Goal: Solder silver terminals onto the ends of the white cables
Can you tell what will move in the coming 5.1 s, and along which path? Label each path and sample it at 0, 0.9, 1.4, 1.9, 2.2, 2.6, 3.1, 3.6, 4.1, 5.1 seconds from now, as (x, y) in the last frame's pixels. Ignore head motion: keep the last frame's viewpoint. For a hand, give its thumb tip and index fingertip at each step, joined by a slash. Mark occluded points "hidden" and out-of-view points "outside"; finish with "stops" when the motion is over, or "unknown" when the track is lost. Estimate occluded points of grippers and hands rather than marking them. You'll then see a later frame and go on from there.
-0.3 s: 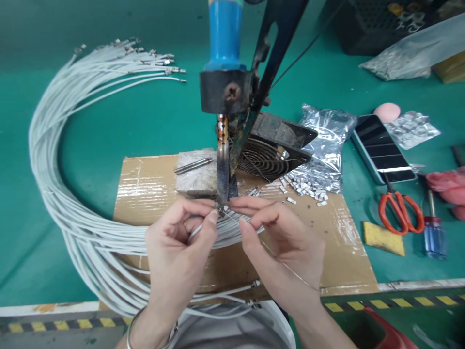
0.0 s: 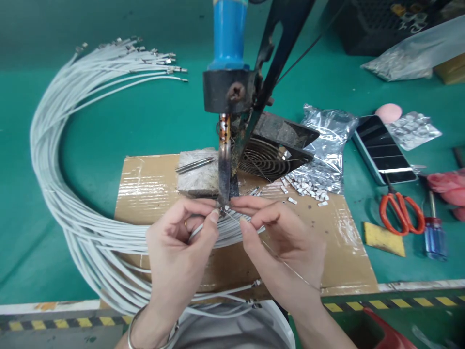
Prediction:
right hand: (240, 225)/(248, 239) (238, 223)/(246, 238) (238, 224)/(243, 238) (238, 224)/(244, 238) (237, 224)/(242, 238) (238, 223)/(242, 238) (237, 223)/(241, 238) (237, 224)/(239, 238) (237, 223)/(239, 237) (236, 223)/(237, 235)

